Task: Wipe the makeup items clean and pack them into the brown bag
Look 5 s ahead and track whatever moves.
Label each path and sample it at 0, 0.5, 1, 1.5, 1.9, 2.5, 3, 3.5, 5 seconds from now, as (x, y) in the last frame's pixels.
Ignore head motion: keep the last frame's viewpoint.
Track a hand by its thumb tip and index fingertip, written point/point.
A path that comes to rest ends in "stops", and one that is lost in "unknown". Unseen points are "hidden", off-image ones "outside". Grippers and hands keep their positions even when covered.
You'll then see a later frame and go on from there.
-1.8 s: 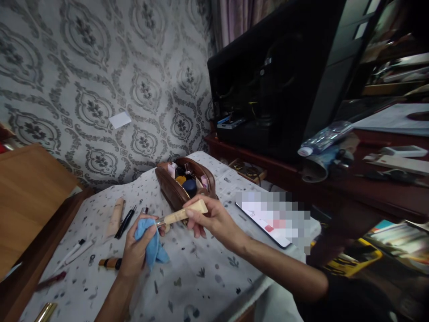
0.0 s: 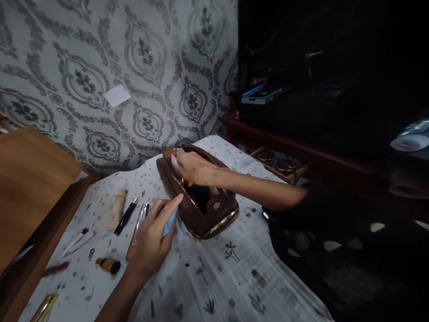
blue cloth: (169, 223) (128, 220) (115, 216) (108, 229) (122, 220) (125, 245) (124, 261) (120, 270) (126, 269)
black tube with silver cap: (126, 216) (126, 216) (126, 216) (126, 216) (128, 213) (131, 221) (149, 276) (149, 270) (150, 284)
left hand: (173, 218)/(182, 196) (128, 221)/(133, 210) (120, 216)/(113, 216) (113, 217)/(110, 225) (119, 225)/(120, 218) (131, 236)/(130, 234) (126, 242)/(131, 231) (125, 243)/(128, 252) (124, 252)/(141, 234)
right hand: (182, 172)/(177, 165) (144, 203)/(171, 217) (129, 270)/(125, 282) (141, 259)/(138, 263) (141, 259)/(140, 262) (133, 251)/(137, 239) (131, 269)/(143, 265) (127, 292)/(141, 279) (128, 277)/(137, 273)

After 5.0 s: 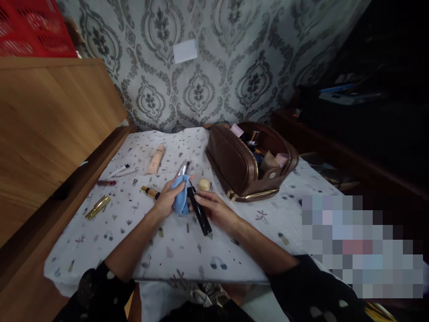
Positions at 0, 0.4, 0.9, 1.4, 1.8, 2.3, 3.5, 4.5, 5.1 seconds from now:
blue cloth: (181, 196) (179, 194) (178, 197) (180, 202) (179, 201) (178, 198) (174, 193) (177, 215) (177, 221)
black tube with silver cap: (199, 211) (202, 212) (206, 207) (201, 207) (200, 204) (200, 205) (191, 192) (192, 200) (199, 200)
left hand: (187, 182)/(192, 178) (187, 182)/(183, 187) (181, 183)/(183, 177) (192, 184)/(186, 186) (190, 181)/(186, 181) (186, 179)/(184, 182) (177, 172)/(176, 175) (195, 189)/(197, 200) (196, 214)/(203, 209)
right hand: (194, 197)/(189, 201) (188, 205)/(193, 201) (194, 193)/(196, 196) (191, 204)/(190, 198) (190, 205)/(192, 195) (190, 202)/(191, 193) (191, 198)/(193, 198) (203, 185)/(198, 180) (208, 182)/(210, 186)

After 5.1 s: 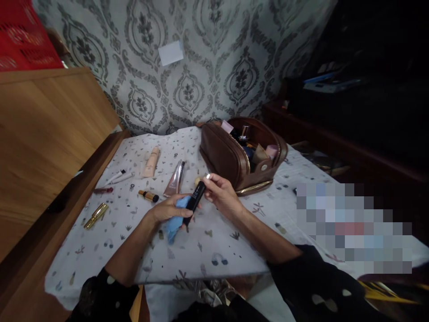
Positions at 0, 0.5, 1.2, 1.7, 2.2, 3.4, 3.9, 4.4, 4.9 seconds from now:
blue cloth: (175, 222) (178, 213) (181, 203) (225, 159) (231, 167) hidden hidden (171, 189) (194, 199)
black tube with silver cap: (195, 199) (197, 193) (216, 190) (318, 118) (259, 120) hidden hidden hidden hidden
small jar with pale yellow lid: (198, 180) (198, 180) (198, 180) (198, 180) (198, 180) (198, 180) (200, 183) (199, 184) (199, 191)
right hand: (202, 180)/(205, 184) (197, 189)/(193, 191) (219, 192)/(218, 186) (338, 107)/(334, 105) (255, 125)/(252, 120) (243, 146)/(241, 149) (208, 186)/(200, 182) (197, 189)/(198, 182) (200, 199)/(194, 190)

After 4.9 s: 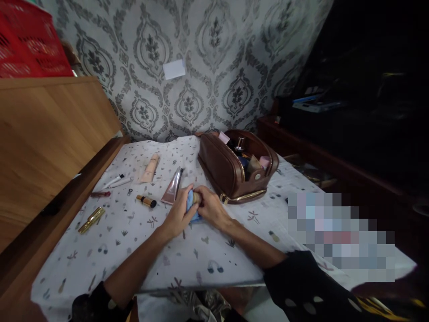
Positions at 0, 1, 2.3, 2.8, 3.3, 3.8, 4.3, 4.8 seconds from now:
blue cloth: (192, 205) (187, 211) (187, 212) (187, 212) (188, 213) (187, 212) (190, 214) (186, 219)
small jar with pale yellow lid: (196, 198) (190, 196) (190, 195) (192, 197) (193, 199) (189, 200) stops
left hand: (195, 205)/(195, 186) (186, 196)/(187, 193) (190, 199)/(187, 190) (191, 202)/(189, 191) (192, 203)/(192, 193) (185, 197)/(185, 188) (186, 195)/(184, 190) (189, 196)/(185, 192)
right hand: (198, 205)/(192, 196) (190, 203)/(189, 194) (193, 195)/(188, 189) (194, 191)/(190, 195) (194, 191)/(194, 201) (192, 200)/(192, 198) (188, 208)/(188, 193) (189, 206)/(185, 191)

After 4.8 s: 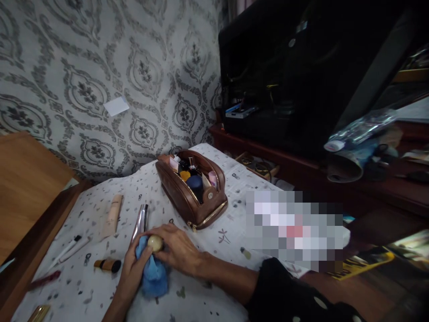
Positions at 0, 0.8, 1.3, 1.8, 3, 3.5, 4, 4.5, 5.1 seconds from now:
blue cloth: (153, 273) (154, 223) (172, 188) (170, 190) (171, 196) (171, 197) (171, 195) (164, 222) (112, 281)
small jar with pale yellow lid: (155, 243) (174, 232) (216, 247) (218, 218) (168, 160) hidden hidden hidden hidden
left hand: (150, 242)/(149, 234) (159, 222)/(165, 210) (174, 196)/(188, 183) (172, 198)/(187, 182) (166, 205)/(184, 187) (168, 205)/(184, 189) (170, 203)/(185, 185) (161, 234)/(172, 218) (103, 257)/(108, 257)
right hand: (153, 255)/(145, 236) (171, 247)/(165, 224) (212, 261)/(203, 236) (224, 229)/(217, 204) (173, 159)/(168, 163) (172, 161)/(171, 165) (171, 155)/(167, 156) (150, 181)/(154, 187) (132, 265)/(129, 269)

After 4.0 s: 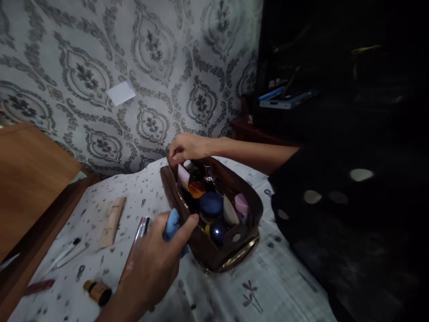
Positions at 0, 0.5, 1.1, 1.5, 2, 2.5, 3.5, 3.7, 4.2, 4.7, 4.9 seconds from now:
blue cloth: (173, 226) (163, 259) (101, 311) (98, 311) outside outside (138, 316) (138, 311) (149, 312) (155, 312) (150, 316)
small amber bottle with black and gold ends: (98, 292) (98, 292) (104, 292) (108, 293) (135, 307) (150, 287) (154, 288) (152, 281) (150, 265) (155, 261) (152, 262)
left hand: (172, 235)/(195, 214) (157, 277)/(173, 253) (93, 279)/(100, 276) (92, 280)/(98, 282) (113, 272)/(121, 264) (124, 285)/(141, 269) (124, 275)/(131, 286) (126, 270)/(138, 274) (136, 270)/(147, 270) (152, 281)/(155, 273) (147, 285)/(155, 268)
right hand: (179, 159)/(174, 160) (141, 211)/(147, 217) (116, 315)/(113, 317) (112, 319)/(109, 296) outside/(133, 311) (142, 304)/(141, 300) (150, 295)/(141, 292) (149, 296)/(143, 294) (140, 283)/(141, 269) (137, 282)/(147, 267) (142, 271)/(155, 256)

